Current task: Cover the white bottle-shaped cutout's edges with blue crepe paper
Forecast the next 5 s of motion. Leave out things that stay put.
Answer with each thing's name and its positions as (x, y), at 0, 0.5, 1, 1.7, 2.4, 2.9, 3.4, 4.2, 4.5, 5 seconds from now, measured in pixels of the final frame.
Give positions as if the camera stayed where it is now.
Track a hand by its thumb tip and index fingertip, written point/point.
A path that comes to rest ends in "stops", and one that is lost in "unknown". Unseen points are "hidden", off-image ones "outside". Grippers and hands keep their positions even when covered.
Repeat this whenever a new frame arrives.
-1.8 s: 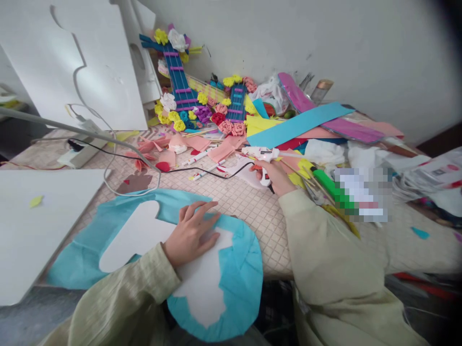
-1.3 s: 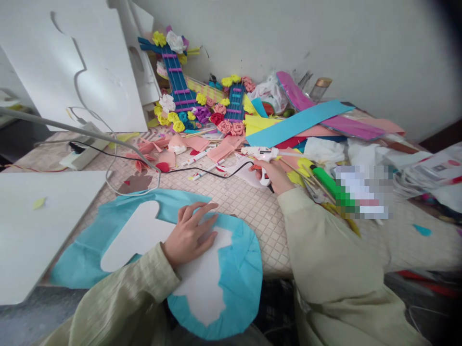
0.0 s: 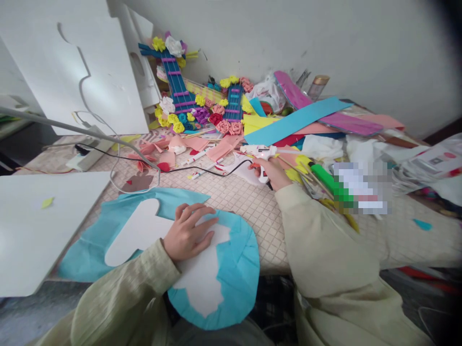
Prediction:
white cutout with blue crepe paper: (167, 233) (167, 233) (168, 232) (167, 232) (162, 239) (161, 238) (119, 243) (107, 223) (109, 219) (110, 219)
white hot glue gun: (261, 154) (260, 154) (260, 154) (261, 153) (306, 170) (315, 187) (298, 192) (239, 197) (235, 199) (232, 194)
left hand: (210, 231)/(218, 222) (214, 228)/(220, 212) (214, 230)/(220, 216) (217, 240)/(227, 231) (147, 269)/(150, 276) (165, 264)/(192, 254) (146, 268)/(172, 250) (150, 246)/(174, 239) (152, 246)/(177, 236) (152, 243)/(178, 233)
right hand: (253, 160)/(252, 163) (253, 160)/(252, 163) (253, 161)/(253, 164) (253, 160)/(252, 163) (290, 168)/(288, 168) (293, 186)/(284, 187) (278, 204)/(272, 198) (249, 203)/(250, 205) (245, 204)/(245, 206) (240, 200)/(242, 201)

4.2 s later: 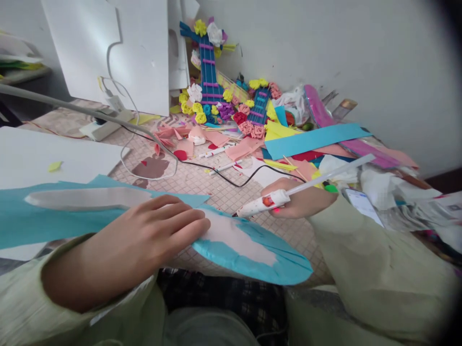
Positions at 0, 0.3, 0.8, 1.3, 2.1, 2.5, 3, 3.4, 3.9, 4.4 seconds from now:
white hot glue gun: (265, 203) (260, 203) (257, 198) (256, 195) (256, 193) (257, 194) (260, 197) (262, 199) (266, 201) (269, 201)
right hand: (274, 211)/(277, 213) (269, 210)/(271, 212) (265, 205)/(267, 207) (263, 203)/(265, 207) (263, 203)/(259, 204) (264, 204)/(256, 204) (266, 206)/(262, 208) (269, 208)/(262, 210) (273, 210)/(275, 212) (278, 210)/(279, 214)

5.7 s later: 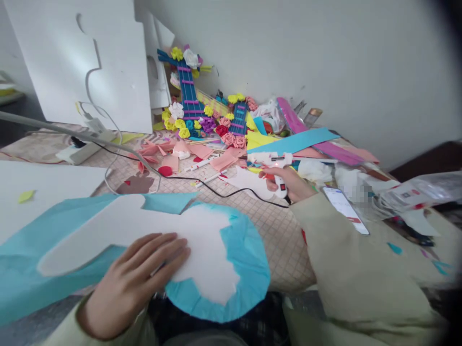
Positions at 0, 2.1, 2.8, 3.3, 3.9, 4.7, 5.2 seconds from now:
white cutout with blue crepe paper: (150, 227) hidden (166, 247) stops
white hot glue gun: (273, 162) (258, 185) stops
thin wooden stick: hidden hidden (235, 211) (224, 212) (226, 211) (230, 219) (227, 221)
right hand: (262, 171)/(262, 175) (315, 187)/(313, 190) (250, 216)/(240, 215) (243, 215)/(231, 215) (246, 216)/(235, 214) (254, 222)/(243, 224) (253, 222)/(244, 229)

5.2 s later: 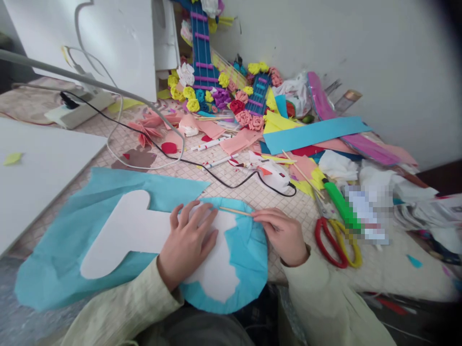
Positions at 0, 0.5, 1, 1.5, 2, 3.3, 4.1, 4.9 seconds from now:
thin wooden stick: (235, 211) (238, 211) (246, 214) (252, 218) (250, 218) (261, 217) (237, 212) (237, 208)
right hand: (265, 217)/(253, 222) (268, 218)/(257, 225) (277, 223)/(267, 229) (281, 226)/(270, 231) (278, 223)/(267, 229) (287, 225)/(279, 230) (266, 216)/(256, 222) (264, 212)/(255, 217)

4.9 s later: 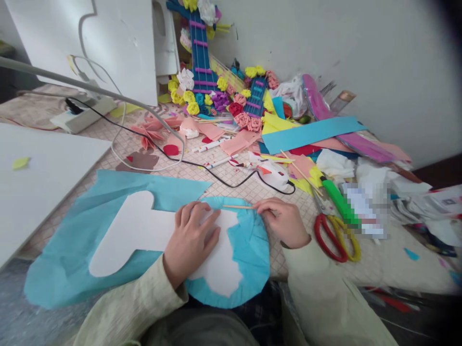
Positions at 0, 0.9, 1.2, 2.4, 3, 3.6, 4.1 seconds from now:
thin wooden stick: (238, 207) (231, 203) (232, 199) (234, 198) (235, 198) (235, 200) (235, 204)
right hand: (265, 209)/(256, 215) (256, 200)/(249, 206) (258, 199)/(250, 205) (260, 198)/(252, 204) (259, 201)/(251, 207) (258, 202)/(253, 211) (260, 203)/(254, 211)

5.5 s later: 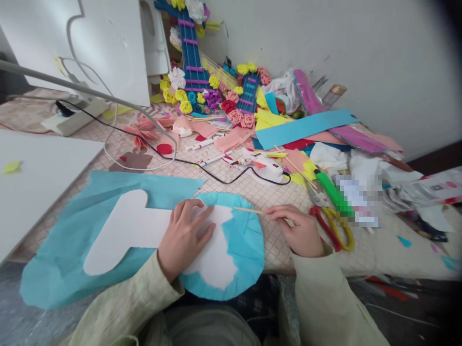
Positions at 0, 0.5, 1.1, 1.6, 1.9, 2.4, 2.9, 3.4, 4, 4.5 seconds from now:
thin wooden stick: (250, 210) (246, 212) (246, 214) (243, 227) (242, 234) (236, 231) (236, 227) (233, 223) (227, 219) (233, 229)
left hand: (211, 225)/(215, 210) (211, 224)/(214, 209) (211, 224)/(213, 209) (210, 225)/(214, 210) (206, 226)/(212, 214) (220, 260)/(229, 242) (233, 281)/(236, 244) (235, 278)/(232, 237) (232, 261)/(227, 231) (243, 291)/(241, 250)
right hand: (277, 217)/(269, 224) (275, 220)/(266, 225) (274, 227)/(263, 234) (275, 246)/(263, 255) (275, 233)/(265, 243) (250, 227)/(243, 222) (240, 240)/(235, 214) (230, 236)/(233, 206) (219, 227)/(227, 195) (237, 243)/(237, 212)

